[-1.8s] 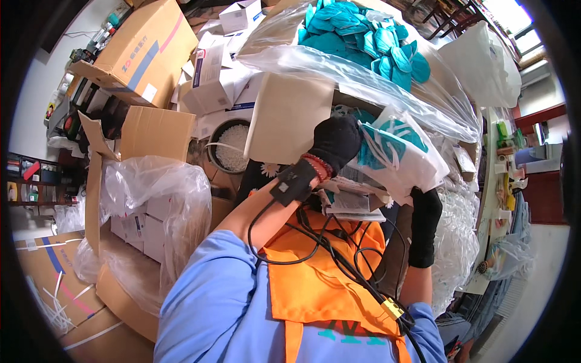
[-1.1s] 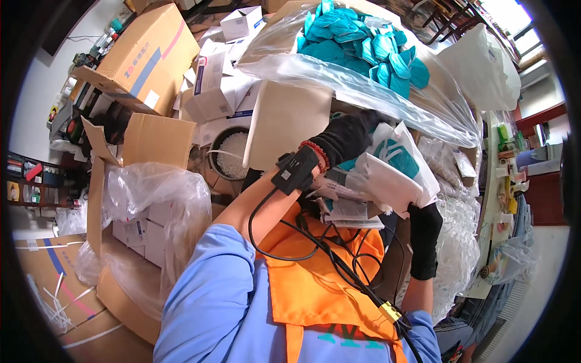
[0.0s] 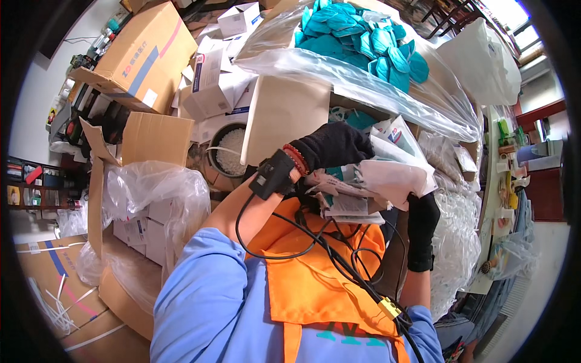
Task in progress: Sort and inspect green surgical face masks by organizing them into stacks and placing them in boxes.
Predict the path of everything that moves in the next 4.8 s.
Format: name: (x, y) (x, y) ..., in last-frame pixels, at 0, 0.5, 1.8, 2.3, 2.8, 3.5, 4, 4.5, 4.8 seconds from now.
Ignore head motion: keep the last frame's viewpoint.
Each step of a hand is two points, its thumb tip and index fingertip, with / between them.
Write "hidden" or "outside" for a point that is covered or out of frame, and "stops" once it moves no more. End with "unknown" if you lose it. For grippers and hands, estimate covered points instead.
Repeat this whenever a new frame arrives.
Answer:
bunch of white mask packets: (398, 166) (406, 170) (415, 153) (442, 164) (415, 171) (417, 176) (474, 189) hidden hidden
teal folded face mask: (369, 131) (355, 110) (347, 129) hidden hidden hidden hidden hidden hidden
bunch of white mask packets: hidden hidden (379, 148) (379, 148) (379, 148) (391, 131) (405, 169) (378, 157) (383, 166)
left hand: (362, 158)/(367, 154) (340, 110)/(331, 108) (378, 176)/(382, 170) (365, 141)/(355, 123) (360, 134)/(348, 123) (395, 175)/(405, 176) (372, 149)/(374, 145) (356, 130)/(352, 122) (370, 140)/(369, 132)
right hand: (411, 196)/(416, 185) (426, 202)/(433, 194) (424, 180)/(423, 170) (419, 196)/(429, 189) (417, 197)/(423, 183) (386, 203)/(395, 190) (442, 199)/(444, 195) (473, 160)/(475, 159) (388, 157)/(396, 138)

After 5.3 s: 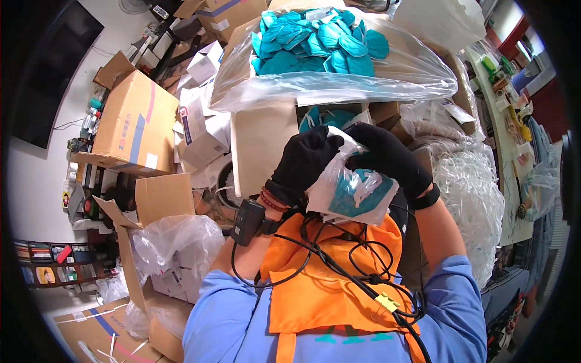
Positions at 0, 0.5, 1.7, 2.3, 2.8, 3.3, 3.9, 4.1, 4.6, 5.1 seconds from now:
bunch of white mask packets: (354, 186) (348, 185) (344, 179) (357, 184) (349, 181) (353, 182) (355, 193) (354, 196) (357, 193) (355, 199)
left hand: (338, 142)/(338, 141) (334, 165)/(332, 153) (345, 132)/(343, 131) (363, 135)/(367, 131) (360, 138)/(356, 131) (354, 128)/(351, 124) (361, 139)/(355, 138) (358, 145)/(353, 142) (362, 148)/(360, 138) (350, 148)/(354, 133)
right hand: (352, 162)/(351, 142) (351, 157)/(352, 150) (351, 158)/(351, 156) (365, 148)/(365, 140) (361, 158)/(364, 155) (368, 151)/(372, 148) (363, 154)/(365, 151) (362, 165)/(363, 164) (362, 159)/(362, 152) (362, 168)/(365, 166)

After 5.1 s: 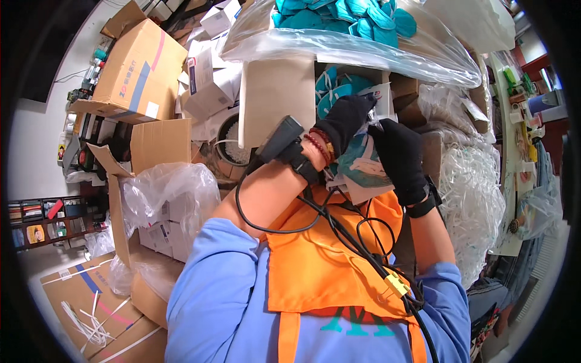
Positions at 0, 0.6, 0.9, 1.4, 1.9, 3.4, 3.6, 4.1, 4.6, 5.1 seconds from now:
bunch of white mask packets: (365, 165) (361, 127) (358, 107) (351, 138) (354, 128) (385, 107) (385, 109) (376, 101) (419, 97) (417, 121)
left hand: (364, 114)/(370, 99) (388, 121)/(382, 117) (386, 124)/(373, 127) (331, 108)/(346, 90) (365, 144)/(351, 123) (329, 85)/(339, 90) (347, 105)/(350, 107) (362, 114)/(359, 104) (346, 98)/(337, 78) (381, 110)/(384, 102)
right hand: (376, 134)/(379, 133) (372, 122)/(375, 115) (368, 114)/(369, 105) (363, 105)/(364, 100) (367, 102)/(368, 101) (410, 131)/(411, 120) (413, 128)/(411, 119) (395, 129)/(395, 125) (441, 138)/(439, 133) (435, 155)/(438, 147)

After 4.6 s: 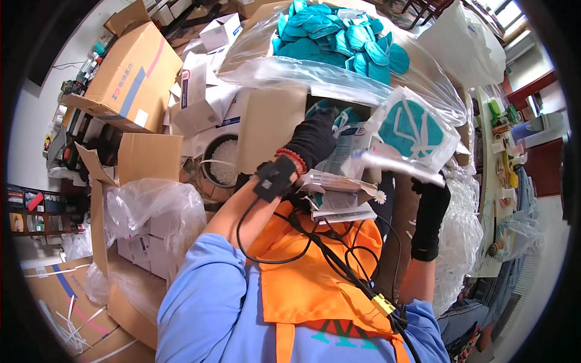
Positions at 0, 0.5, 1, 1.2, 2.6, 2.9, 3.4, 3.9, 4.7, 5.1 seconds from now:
bunch of white mask packets: (409, 138) (404, 159) (399, 163) (398, 185) hidden hidden hidden hidden hidden hidden
single white mask wrapper: hidden hidden hidden hidden (364, 128) (379, 152) (367, 190) (363, 197) (374, 186) (371, 189)
teal folded face mask: hidden hidden hidden hidden (363, 133) (377, 152) (371, 190) (367, 197) (376, 186) (373, 188)
left hand: (339, 133)/(334, 113) (372, 148)/(375, 141) (370, 166)/(372, 161) (379, 185)/(380, 175) (338, 134)/(334, 125) (357, 142)/(357, 132) (363, 143)/(364, 145) (360, 155)/(363, 150) (353, 138)/(358, 135) (368, 165)/(363, 156)
right hand: (425, 177)/(423, 172) (417, 191)/(420, 184) (414, 182)/(411, 174) (410, 196)/(411, 186) (455, 161)/(452, 157) (423, 150)/(434, 134) (371, 157)/(372, 150) (369, 162)/(367, 158) (392, 157)/(390, 152) (385, 160)/(385, 157)

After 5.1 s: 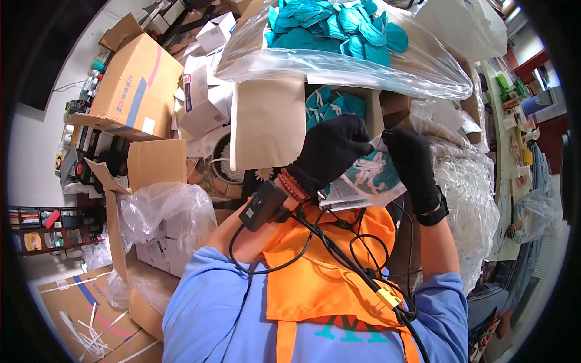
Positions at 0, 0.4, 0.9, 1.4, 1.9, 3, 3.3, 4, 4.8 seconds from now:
single white mask wrapper: (374, 174) (374, 178) (376, 183) (405, 185) (457, 121) hidden hidden hidden hidden
teal folded face mask: (374, 172) (375, 178) (377, 182) (354, 124) (349, 128) (342, 132) (342, 132) (342, 132) hidden
bunch of white mask packets: (341, 196) (341, 196) (341, 196) (341, 196) (341, 196) (341, 196) (341, 196) (341, 196) (380, 128)
left hand: (368, 149)/(362, 140) (362, 147)/(359, 141) (356, 161)/(364, 161) (334, 132)/(335, 132) (339, 144)/(337, 117) (404, 165)/(406, 173) (384, 190)/(386, 191) (351, 200)/(357, 192) (352, 144)/(352, 127)
right hand: (386, 142)/(386, 139) (393, 156)/(394, 155) (395, 163)/(393, 161) (435, 176)/(433, 170) (459, 123)/(474, 123) (379, 156)/(381, 148) (396, 181)/(400, 173) (374, 215)/(385, 196) (399, 161)/(404, 144)

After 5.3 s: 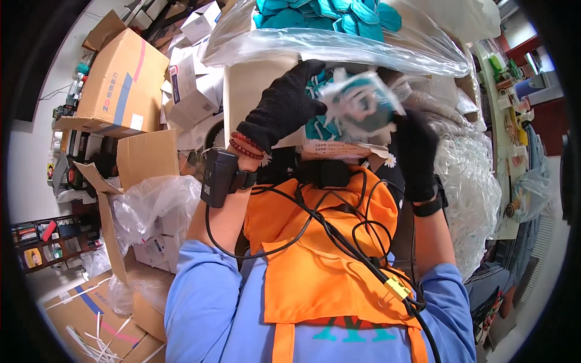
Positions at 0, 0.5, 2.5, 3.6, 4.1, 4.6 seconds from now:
bunch of white mask packets: (361, 105) (373, 95) (403, 121) hidden hidden hidden
stack of teal face masks: (361, 105) (365, 96) (375, 109) (338, 123) (351, 82) (370, 101)
left hand: (318, 105)/(317, 66) (318, 108)/(315, 79) (355, 116)/(358, 114) (323, 119)/(328, 111) (343, 111)/(345, 104) (351, 126)/(359, 104)
right hand: (402, 118)/(400, 114) (415, 120)/(415, 109) (438, 119)/(429, 117) (425, 133)/(427, 126) (416, 109)/(415, 98) (390, 119)/(396, 111)

